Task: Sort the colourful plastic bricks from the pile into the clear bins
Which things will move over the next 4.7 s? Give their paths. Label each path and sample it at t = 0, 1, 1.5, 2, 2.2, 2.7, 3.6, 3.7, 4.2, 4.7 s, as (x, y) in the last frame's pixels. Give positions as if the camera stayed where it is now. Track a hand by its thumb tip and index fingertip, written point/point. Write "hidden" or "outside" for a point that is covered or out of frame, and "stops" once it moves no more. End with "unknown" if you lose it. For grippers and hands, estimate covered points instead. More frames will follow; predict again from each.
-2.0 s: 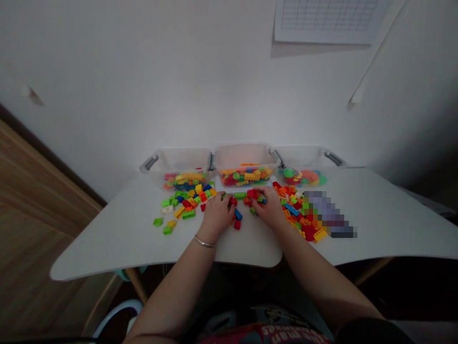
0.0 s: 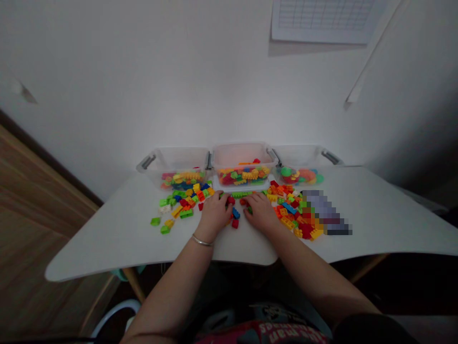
orange brick: hidden (249, 199) (267, 158) hidden hidden hidden hidden hidden hidden hidden
red brick: (231, 201) (231, 201) (231, 201) (231, 201) (231, 201) (231, 201) (237, 205) (237, 206) (245, 202) (247, 198)
right hand: (246, 209)/(243, 202) (247, 202)/(244, 198) (266, 161)/(268, 156) (256, 159)/(256, 152) (258, 160)/(257, 154) (248, 201)/(244, 193) (241, 210)/(237, 201) (241, 210)/(237, 202) (246, 206)/(245, 201) (249, 201)/(248, 195)

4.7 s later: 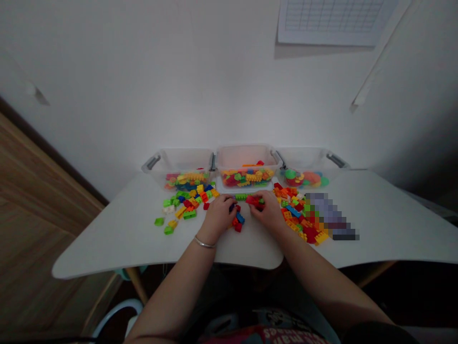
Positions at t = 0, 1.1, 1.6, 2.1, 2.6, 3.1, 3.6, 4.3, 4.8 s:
small red brick: hidden hidden hidden hidden (247, 205) (250, 201) (272, 152) hidden hidden
right hand: (253, 203)/(253, 198) (263, 161)/(266, 154) (257, 194)/(253, 187) (244, 212)/(235, 205) (246, 209)/(244, 205) (249, 204)/(247, 199) (272, 157)/(274, 150) (265, 160)/(264, 152) (255, 208)/(251, 203)

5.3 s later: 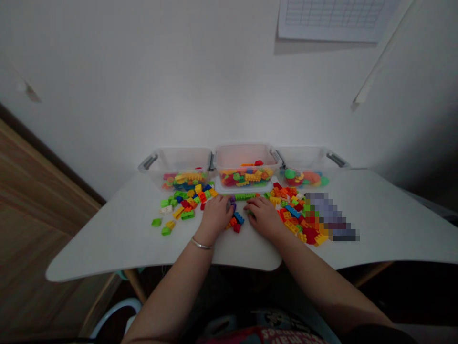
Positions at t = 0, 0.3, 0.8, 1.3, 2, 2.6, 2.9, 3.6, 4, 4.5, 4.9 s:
small red brick: hidden hidden hidden hidden (262, 185) (263, 153) hidden hidden hidden hidden hidden
small green brick: hidden hidden (246, 210) (244, 208) (243, 209) (243, 209) (243, 209) (243, 209) (244, 209) (246, 205) (254, 187)
right hand: (250, 213)/(244, 210) (253, 212)/(250, 203) (246, 214)/(244, 206) (243, 213)/(246, 203) (260, 188)/(262, 184) (264, 156)/(264, 156) (264, 157)/(261, 158) (247, 211)/(243, 206) (246, 214)/(242, 208) (247, 208)/(245, 202) (254, 191)/(255, 186)

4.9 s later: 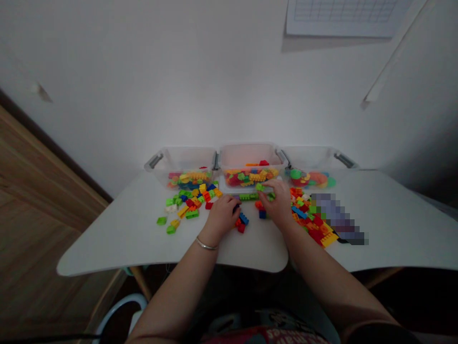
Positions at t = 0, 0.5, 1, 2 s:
small green brick: (260, 187) (261, 152) hidden hidden
left hand: (239, 208)/(241, 204) (239, 208)/(241, 205) (223, 193)/(227, 189) (205, 206)/(196, 198)
right hand: (259, 191)/(261, 187) (262, 155)/(263, 152) (249, 188)/(246, 178) (228, 231)/(223, 214)

